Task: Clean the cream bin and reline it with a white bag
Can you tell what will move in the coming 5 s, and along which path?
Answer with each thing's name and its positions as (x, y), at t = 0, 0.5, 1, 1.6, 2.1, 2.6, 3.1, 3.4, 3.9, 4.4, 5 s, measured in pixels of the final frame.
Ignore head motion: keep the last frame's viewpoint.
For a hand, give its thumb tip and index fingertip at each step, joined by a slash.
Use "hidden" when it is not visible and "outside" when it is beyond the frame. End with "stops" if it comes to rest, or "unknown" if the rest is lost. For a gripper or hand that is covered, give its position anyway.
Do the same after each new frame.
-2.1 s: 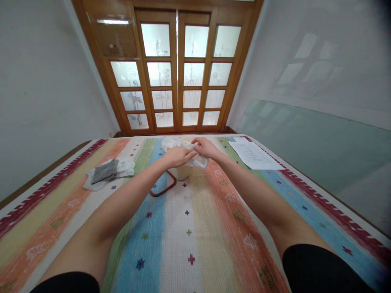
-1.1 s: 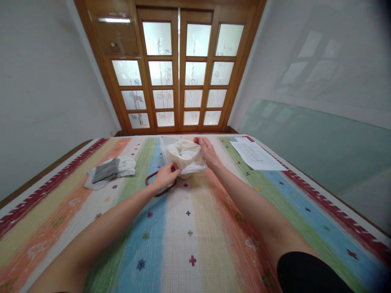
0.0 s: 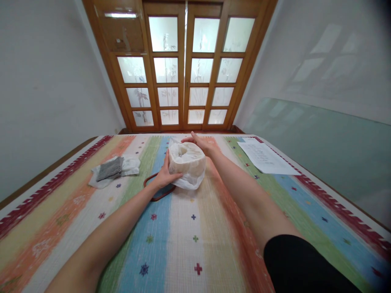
brown bin rim ring: (159, 187) (159, 187) (159, 187) (140, 162) (173, 147) (183, 152) (182, 152) (182, 152) stops
left hand: (182, 175)/(169, 150) (181, 172)/(169, 151) (168, 169)/(166, 158) (134, 157)/(134, 158) (169, 145)/(167, 134) unknown
right hand: (189, 133)/(182, 145) (202, 150)/(196, 152) (191, 174)/(192, 159) (213, 156)/(208, 153) (195, 150)/(194, 137) (197, 147)/(196, 151) (196, 149)/(195, 151) (196, 147)/(193, 147) (194, 144)/(190, 143) (196, 144)/(192, 143) (195, 142)/(189, 140)

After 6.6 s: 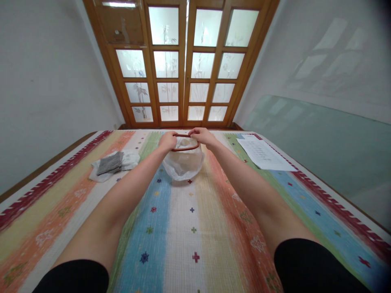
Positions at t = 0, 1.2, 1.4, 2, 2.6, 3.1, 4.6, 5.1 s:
left hand: (174, 138)/(179, 135) (175, 138)/(180, 134) (175, 139)/(181, 135) (174, 137)/(179, 135) (188, 153)/(191, 154) (191, 155)/(190, 155) (186, 151)/(185, 152) (183, 151)/(183, 151)
right hand: (192, 137)/(189, 135) (197, 139)/(194, 141) (197, 139)/(194, 140) (195, 138)/(194, 141) (196, 136)/(195, 139) (196, 137)/(193, 139) (197, 144)/(194, 146) (195, 151)/(196, 153)

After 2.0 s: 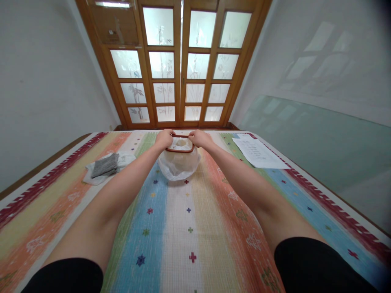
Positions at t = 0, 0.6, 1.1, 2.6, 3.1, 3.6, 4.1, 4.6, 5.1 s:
cream bin: (180, 160) (180, 160) (183, 161) (184, 158) (184, 158) (186, 159) (187, 161) (188, 164) (187, 165)
white bin bag: (179, 162) (179, 162) (182, 165) (185, 161) (185, 161) (188, 163) (189, 165) (191, 170) (191, 171)
left hand: (170, 138)/(175, 135) (184, 153)/(187, 154) (187, 155)/(186, 155) (182, 151)/(181, 152) (179, 151)/(179, 152) (178, 151)/(179, 152) (177, 146)/(176, 152) (174, 139)/(179, 140) (181, 150)/(179, 152)
right hand: (191, 138)/(190, 141) (192, 136)/(191, 139) (192, 137)/(189, 139) (193, 144)/(190, 146) (190, 151)/(192, 153) (188, 156)/(187, 155) (183, 156)/(184, 157) (188, 156)/(187, 158) (192, 146)/(194, 152)

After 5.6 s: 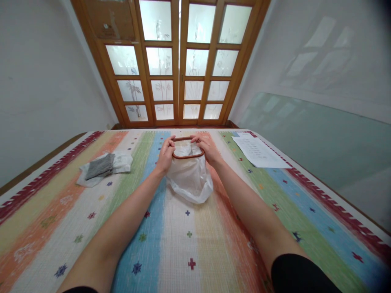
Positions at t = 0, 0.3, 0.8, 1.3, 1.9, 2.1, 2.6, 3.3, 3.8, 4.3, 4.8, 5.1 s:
white bin bag: (189, 173) (190, 174) (191, 174) (191, 174) (191, 174) (191, 174) (191, 174) (191, 174) (191, 175) (189, 177) (190, 176) (195, 167)
brown bin rim ring: (187, 147) (188, 147) (195, 146) (185, 141) (188, 145) (188, 147) stops
left hand: (174, 148)/(174, 148) (174, 146)/(177, 143) (174, 141)/(181, 138) (170, 144)/(173, 140) (179, 155)/(180, 154) (181, 158)/(179, 157) (181, 160)/(177, 160) (178, 153)/(178, 156) (175, 152)/(179, 146) (175, 150)/(178, 141) (175, 149)/(177, 145) (178, 147)/(177, 152)
right hand: (198, 146)/(193, 144) (198, 145)/(194, 144) (201, 132)/(200, 129) (204, 131)/(199, 132) (197, 155)/(195, 157) (197, 158)/(195, 159) (196, 159)/(192, 159) (197, 150)/(191, 148) (198, 148)/(194, 144) (197, 145)/(194, 141) (197, 143)/(193, 139) (202, 135)/(197, 134)

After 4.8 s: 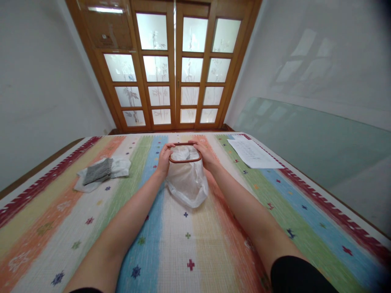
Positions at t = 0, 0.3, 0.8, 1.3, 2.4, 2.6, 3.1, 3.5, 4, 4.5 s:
cream bin: (185, 170) (188, 166) (186, 168) (186, 168) (187, 171) (187, 170) (180, 170) (173, 162) (133, 151) (127, 148)
white bin bag: (187, 178) (192, 169) (186, 171) (186, 171) (186, 174) (185, 174) (181, 173) (173, 166) (133, 154) (132, 150)
brown bin rim ring: (185, 153) (186, 151) (186, 154) (186, 154) (186, 154) (185, 154) (180, 155) (172, 149) (132, 139) (126, 137)
left hand: (172, 152)/(174, 148) (175, 150)/(175, 155) (174, 154)/(180, 150) (175, 155)/(179, 149) (194, 169)/(186, 165) (195, 167)/(186, 164) (178, 163)/(183, 156) (115, 175)/(114, 166) (108, 170)/(107, 165) (109, 167)/(108, 163)
right hand: (194, 146)/(190, 142) (198, 139)/(193, 138) (194, 149)/(191, 148) (194, 150)/(191, 146) (193, 149)/(189, 148) (193, 148)/(189, 148) (192, 146)/(189, 143) (179, 164)/(180, 152) (139, 150)/(144, 136) (151, 151)/(156, 138)

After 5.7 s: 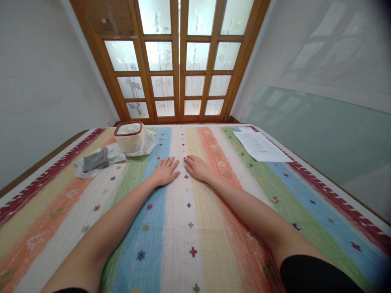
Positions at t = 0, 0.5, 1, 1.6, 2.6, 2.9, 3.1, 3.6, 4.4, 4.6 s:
right hand: (186, 167)/(184, 161) (185, 168)/(183, 161) (184, 170)/(183, 161) (184, 170)/(183, 161) (181, 176)/(181, 162) stops

